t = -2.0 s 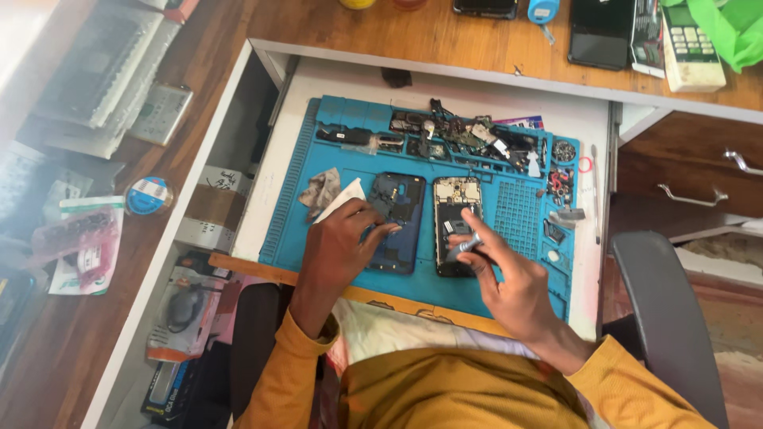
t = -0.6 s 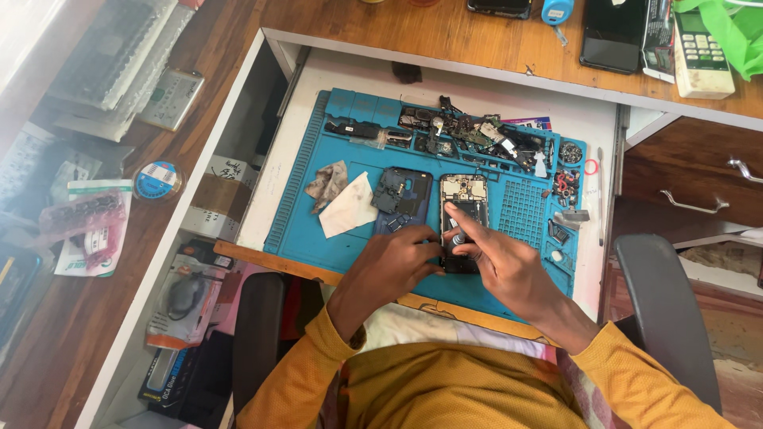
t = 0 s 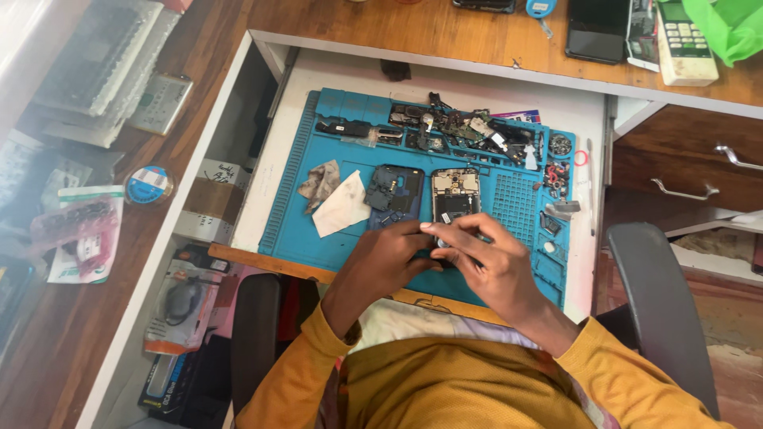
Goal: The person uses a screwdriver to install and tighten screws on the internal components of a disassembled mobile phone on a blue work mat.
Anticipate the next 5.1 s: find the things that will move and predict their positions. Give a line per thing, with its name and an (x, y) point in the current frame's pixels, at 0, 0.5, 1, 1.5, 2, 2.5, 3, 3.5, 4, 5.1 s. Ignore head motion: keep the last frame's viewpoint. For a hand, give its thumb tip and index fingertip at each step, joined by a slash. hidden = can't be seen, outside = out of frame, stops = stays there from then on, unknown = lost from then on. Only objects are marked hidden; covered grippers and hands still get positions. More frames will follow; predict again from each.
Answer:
left hand: (436, 268)/(438, 247) (434, 264)/(437, 248) (430, 250)/(441, 249) (456, 276)/(452, 245) (439, 251)/(446, 244) (438, 258)/(448, 252) (453, 256)/(447, 249) (429, 255)/(440, 254) (444, 261)/(451, 244) (423, 252)/(440, 240)
right hand: (446, 247)/(429, 225) (465, 257)/(416, 246) (470, 258)/(425, 232) (458, 260)/(427, 230) (472, 258)/(432, 224) (480, 251)/(426, 231) (477, 261)/(429, 231) (469, 254)/(429, 232) (468, 256)/(425, 230) (465, 249)/(421, 228)

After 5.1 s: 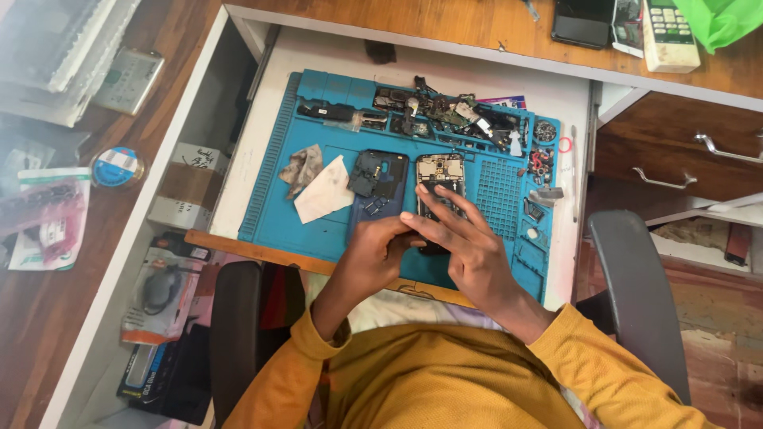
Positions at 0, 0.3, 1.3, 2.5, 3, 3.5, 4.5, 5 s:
left hand: (410, 237)/(427, 226) (405, 244)/(424, 231) (431, 239)/(424, 207) (418, 254)/(419, 225) (420, 252)/(421, 225) (420, 252)/(419, 225) (424, 244)/(429, 205) (426, 249)/(423, 225)
right hand: (451, 235)/(407, 212) (450, 238)/(405, 215) (450, 227)/(411, 205) (459, 218)/(418, 194) (441, 229)/(421, 196) (455, 221)/(405, 206) (431, 233)/(399, 220) (431, 235)/(409, 210)

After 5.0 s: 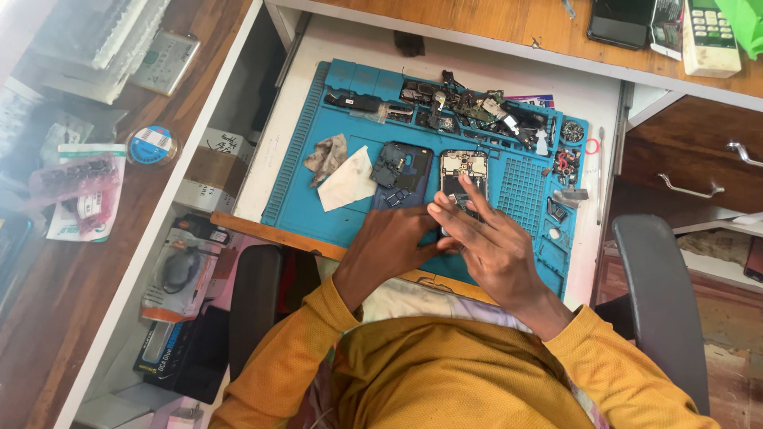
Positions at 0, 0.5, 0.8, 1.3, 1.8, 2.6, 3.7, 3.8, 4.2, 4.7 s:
left hand: (446, 249)/(444, 225) (450, 252)/(443, 226) (449, 252)/(441, 226) (448, 246)/(443, 218) (440, 223)/(448, 216) (439, 229)/(445, 216) (442, 229)/(445, 216) (441, 229)/(444, 216) (443, 234)/(441, 213) (436, 249)/(447, 229)
right hand: (454, 235)/(434, 209) (476, 228)/(434, 208) (457, 235)/(437, 206) (478, 228)/(431, 209) (472, 231)/(434, 196) (477, 232)/(429, 199) (480, 230)/(436, 200) stops

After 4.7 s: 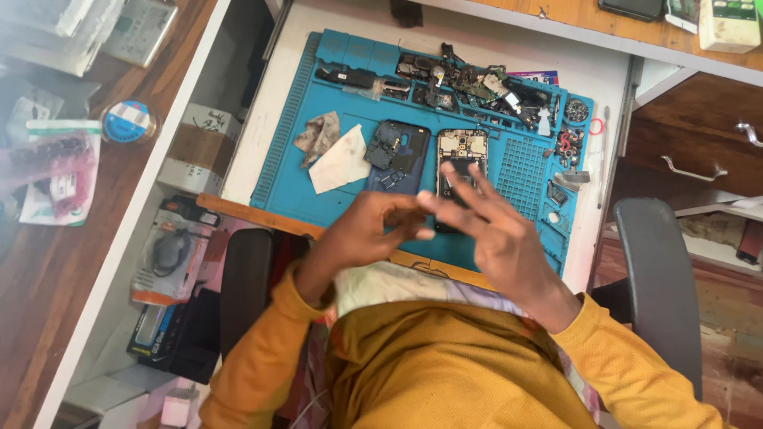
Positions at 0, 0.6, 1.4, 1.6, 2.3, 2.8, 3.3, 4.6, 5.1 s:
small blue-grey precision screwdriver: hidden hidden hidden hidden hidden hidden hidden (504, 177) (521, 201)
left hand: (432, 231)/(445, 210) (443, 208)/(445, 201) (435, 215)/(426, 204) (434, 210)/(449, 199) (436, 209)/(447, 207) (437, 215)/(449, 201) (437, 217)/(451, 202) (435, 202)/(438, 187) (454, 247)/(442, 202)
right hand: (485, 214)/(424, 192) (471, 212)/(427, 187) (474, 217)/(421, 190) (475, 212)/(427, 186) (471, 212)/(424, 190) (473, 210)/(436, 185) (450, 227)/(432, 185) (506, 178)/(539, 123) (499, 204)/(499, 180)

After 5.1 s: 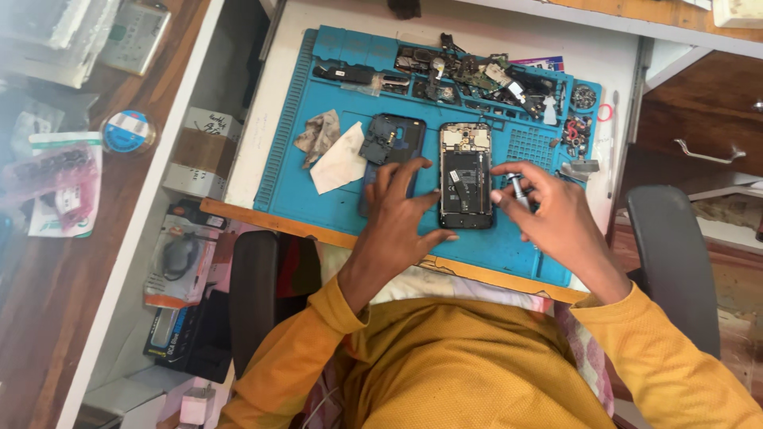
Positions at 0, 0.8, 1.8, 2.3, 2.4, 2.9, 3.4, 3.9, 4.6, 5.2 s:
small blue-grey precision screwdriver: (520, 194) (497, 186) (472, 197) (475, 193) (467, 201) hidden hidden hidden (468, 210) (471, 213)
opened phone with exposed circuit board and battery: (466, 175) (478, 182) stops
left hand: (455, 244)/(440, 200) (453, 249)/(452, 198) (447, 235)/(448, 213) (446, 236)/(449, 222) (446, 235)/(449, 219) (451, 232)/(458, 201) (456, 242)/(463, 211) stops
right hand: (498, 198)/(497, 174) (486, 201)/(501, 145) (462, 208)/(460, 165) (467, 204)/(468, 157) (455, 208)/(459, 166) (444, 230)/(441, 205) (487, 216)/(445, 198) (479, 221)/(450, 209) (462, 224)/(462, 186) (506, 204)/(469, 183)

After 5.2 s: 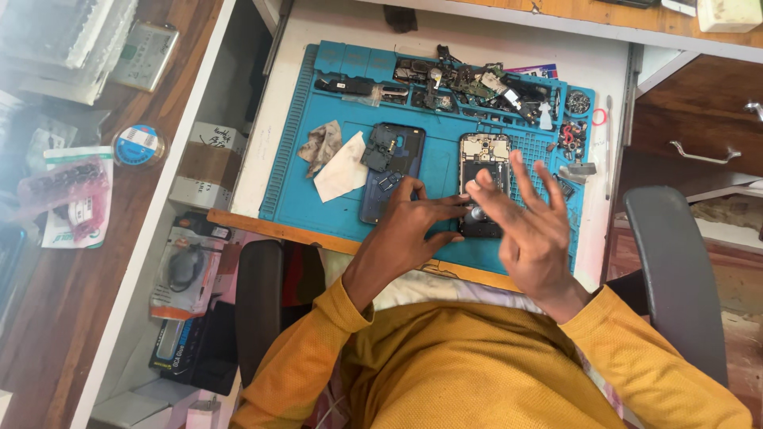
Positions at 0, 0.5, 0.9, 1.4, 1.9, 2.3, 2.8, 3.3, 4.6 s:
small blue-grey precision screwdriver: (476, 214) (477, 211) (479, 213) (494, 202) (484, 207) (468, 219) (468, 223) (477, 218) (471, 225)
right hand: (509, 205)/(472, 185) (499, 209)/(478, 181) (516, 209)/(480, 179) (495, 205)/(508, 155) (491, 209)/(485, 167) (475, 222)/(459, 202) (486, 221)/(455, 202) (492, 218)/(470, 194) (505, 221)/(467, 198)

